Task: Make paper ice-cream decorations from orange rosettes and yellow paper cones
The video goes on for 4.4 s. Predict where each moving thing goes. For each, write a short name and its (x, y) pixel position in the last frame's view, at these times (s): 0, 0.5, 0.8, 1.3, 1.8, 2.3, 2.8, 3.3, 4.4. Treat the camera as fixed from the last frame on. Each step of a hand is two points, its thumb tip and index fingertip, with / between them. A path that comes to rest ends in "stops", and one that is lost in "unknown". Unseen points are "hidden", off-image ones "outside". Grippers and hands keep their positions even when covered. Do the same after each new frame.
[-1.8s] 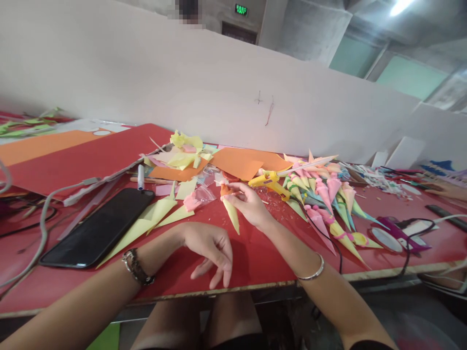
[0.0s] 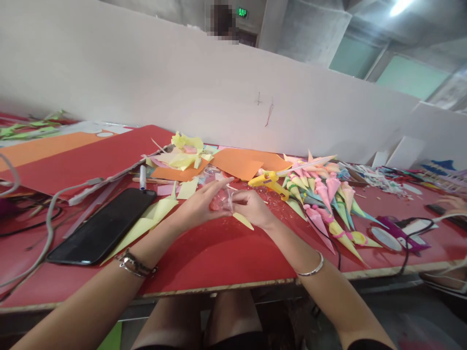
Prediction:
clear plastic bag of pink decorations: (221, 200) (222, 200) (221, 202) (219, 207) (205, 175) (207, 179) stops
left hand: (229, 212)/(232, 179) (218, 183)/(210, 195) (215, 185)/(211, 195) (217, 186)/(211, 197) (191, 172)/(192, 173) (220, 188)/(223, 180) (227, 194)/(226, 191) (229, 194)/(225, 201) (222, 185)/(220, 192)
right hand: (224, 205)/(221, 209) (220, 207)/(215, 209) (217, 209)/(210, 205) (215, 219)/(213, 216) (257, 173)/(249, 183) (232, 189)/(233, 185) (229, 193)/(224, 191) (227, 197)/(221, 192) (231, 192)/(226, 192)

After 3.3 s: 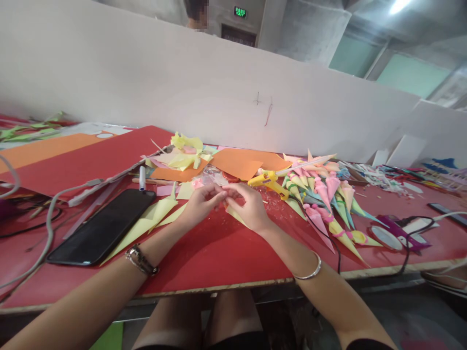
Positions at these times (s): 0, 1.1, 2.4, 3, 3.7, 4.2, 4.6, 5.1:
left hand: (228, 194)/(224, 201) (221, 185)/(219, 192) (219, 183)/(219, 188) (218, 184)/(220, 187) (222, 187)/(222, 183) (216, 179)/(210, 190) (218, 183)/(216, 189) (209, 175)/(204, 192)
right hand: (226, 197)/(220, 192) (231, 192)/(226, 191) (230, 190)/(232, 194) (235, 185)/(227, 183) (233, 187)/(225, 187) (230, 193)/(226, 196) (228, 194)/(226, 198) (222, 203)/(218, 193)

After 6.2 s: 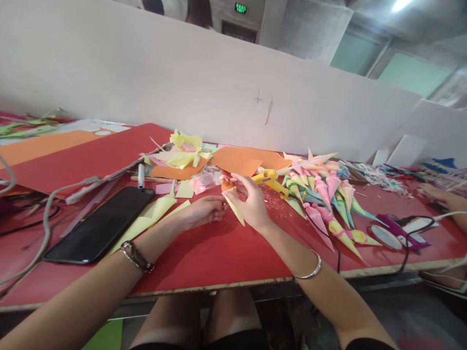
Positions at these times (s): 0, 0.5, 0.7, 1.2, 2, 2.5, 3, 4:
yellow paper cone with orange rosette: (231, 198) (227, 196) (225, 193) (227, 191) (227, 189) (227, 188) (227, 187) (227, 192)
left hand: (225, 213)/(225, 209) (234, 201)/(221, 209) (233, 199)/(224, 208) (231, 198)/(227, 204) (231, 197)/(231, 199) (231, 197)/(232, 195) (230, 196)/(222, 204) (227, 203)/(227, 209)
right hand: (226, 193)/(228, 175) (234, 186)/(231, 173) (240, 183)/(233, 177) (236, 187)/(226, 185) (234, 186)/(230, 185) (234, 186)/(238, 174) (238, 183)/(243, 176) (219, 206)/(220, 180)

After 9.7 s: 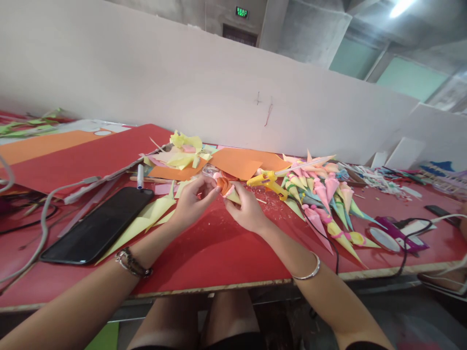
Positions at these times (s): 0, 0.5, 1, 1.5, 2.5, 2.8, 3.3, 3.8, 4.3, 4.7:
yellow paper cone with orange rosette: (230, 192) (229, 191) (229, 190) (228, 191) (223, 191) (220, 188) (224, 191) (214, 193) (213, 197) (216, 215)
left hand: (220, 188)/(216, 191) (219, 189)/(215, 192) (220, 187)/(215, 190) (221, 187)/(215, 190) (229, 204)/(227, 191) (225, 196)/(224, 185) (221, 198)/(222, 179) (223, 197)/(217, 201) (220, 199)/(219, 200) (224, 211)/(224, 211)
right hand: (226, 201)/(222, 191) (226, 201)/(221, 191) (226, 201)/(222, 190) (226, 201)/(221, 191) (216, 208)/(214, 180) (216, 207)/(210, 197) (217, 205)/(212, 210) (211, 211)/(213, 211) (216, 211)/(213, 199) (217, 219)/(212, 216)

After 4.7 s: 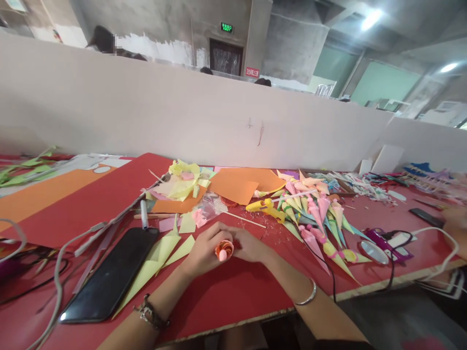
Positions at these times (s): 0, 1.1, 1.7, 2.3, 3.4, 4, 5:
yellow paper cone with orange rosette: (224, 249) (229, 236) (223, 232) (221, 218) (212, 228) (213, 224) (226, 220)
left hand: (231, 245)/(232, 246) (232, 241)/(233, 238) (231, 237)/(227, 238) (228, 228)/(224, 233) (227, 240)/(226, 238) (226, 235)/(226, 234) (229, 238)/(228, 241)
right hand: (225, 251)/(220, 248) (227, 245)/(226, 242) (225, 242)/(226, 250) (224, 240)/(225, 250) (222, 251)/(222, 254) (219, 250)/(222, 254) (234, 242)/(235, 252)

